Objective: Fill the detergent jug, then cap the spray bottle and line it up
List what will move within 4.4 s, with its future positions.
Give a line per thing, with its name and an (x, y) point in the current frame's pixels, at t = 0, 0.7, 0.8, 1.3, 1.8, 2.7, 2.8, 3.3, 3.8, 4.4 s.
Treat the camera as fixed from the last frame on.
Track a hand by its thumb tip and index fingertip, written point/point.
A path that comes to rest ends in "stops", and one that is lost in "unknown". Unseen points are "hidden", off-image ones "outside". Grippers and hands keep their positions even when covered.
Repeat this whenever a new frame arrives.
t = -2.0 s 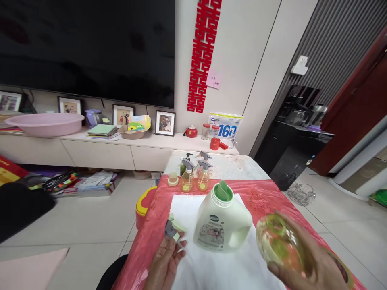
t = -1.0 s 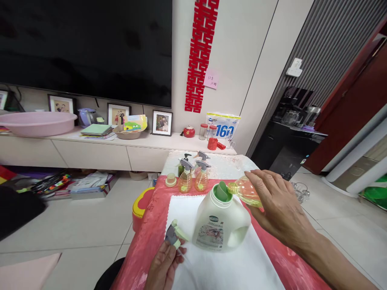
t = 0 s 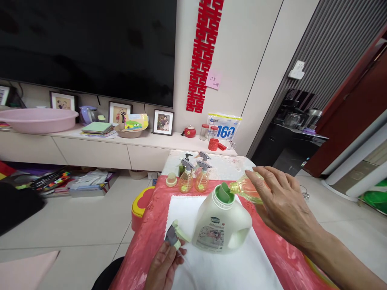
clear yellow spray bottle: (248, 188) (248, 185) (247, 185) (246, 183) (247, 176) (245, 186) (260, 191) outside outside outside
grey and green trigger spray head: (174, 235) (174, 235) (174, 235) (173, 235) (174, 235) (171, 235) (170, 234) (148, 224) (157, 236) (181, 256)
left hand: (175, 247)/(177, 240) (176, 247)/(178, 240) (176, 247)/(178, 239) (175, 246)/(178, 240) (176, 246)/(178, 239) (174, 243)/(175, 237) (174, 241)/(174, 237) (155, 234)/(157, 230) (164, 248)/(165, 236) (185, 269)/(187, 253)
right hand: (267, 193)/(250, 175) (264, 188)/(248, 173) (264, 187)/(248, 173) (259, 182)/(245, 172) (255, 179)/(242, 171) (262, 187)/(248, 173) (265, 198)/(259, 175) outside/(236, 263) outside/(216, 264) outside/(208, 263)

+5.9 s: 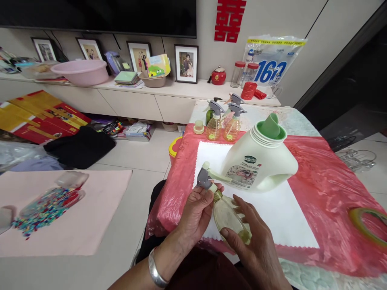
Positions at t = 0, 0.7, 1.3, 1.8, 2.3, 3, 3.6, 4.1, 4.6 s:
clear yellow spray bottle: (230, 218) (230, 219) (235, 235) (230, 236) (226, 224) (220, 217) (219, 213) (221, 218) (227, 227)
grey and green trigger spray head: (207, 179) (212, 183) (216, 186) (214, 191) (206, 181) (198, 173) (198, 168) (203, 172) (206, 176)
left hand: (213, 191)/(212, 184) (219, 197)/(218, 189) (217, 204)/(222, 195) (214, 201)/(222, 195) (212, 188)/(220, 195) (201, 179)/(211, 183) (202, 179)/(211, 180) (209, 184)/(219, 184) (211, 186)/(220, 184)
right hand: (225, 225)/(234, 197) (226, 224)/(235, 197) (246, 217)/(225, 208) (240, 209)/(224, 206) (244, 213)/(233, 204) (243, 210)/(212, 204) (239, 210)/(211, 209) (240, 221)/(219, 203) (236, 210)/(215, 203)

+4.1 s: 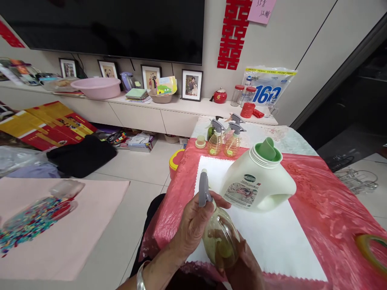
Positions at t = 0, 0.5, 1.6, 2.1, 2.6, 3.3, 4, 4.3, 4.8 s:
clear yellow spray bottle: (221, 240) (227, 250) hidden hidden hidden (245, 146) stops
grey and green trigger spray head: (204, 188) (208, 193) hidden hidden hidden (253, 132) stops
pale green detergent jug: (257, 180) (257, 180) (257, 180) (257, 180) (257, 180) (257, 180) (257, 180) (254, 183) (273, 177)
right hand: (240, 244)/(219, 222) (236, 230)/(215, 222) unknown

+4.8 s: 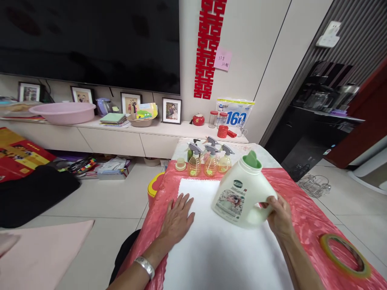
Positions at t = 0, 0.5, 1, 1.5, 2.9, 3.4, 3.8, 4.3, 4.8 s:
pale green detergent jug: (243, 193) (254, 191) stops
left hand: (189, 213)/(192, 200) (189, 212)/(192, 201) (190, 207)/(192, 207) (189, 234)/(193, 265) (190, 227)/(187, 256) stops
right hand: (267, 196)/(266, 202) (276, 192)/(274, 199) (246, 236)/(244, 230) (234, 241)/(228, 266) (209, 233)/(208, 259) stops

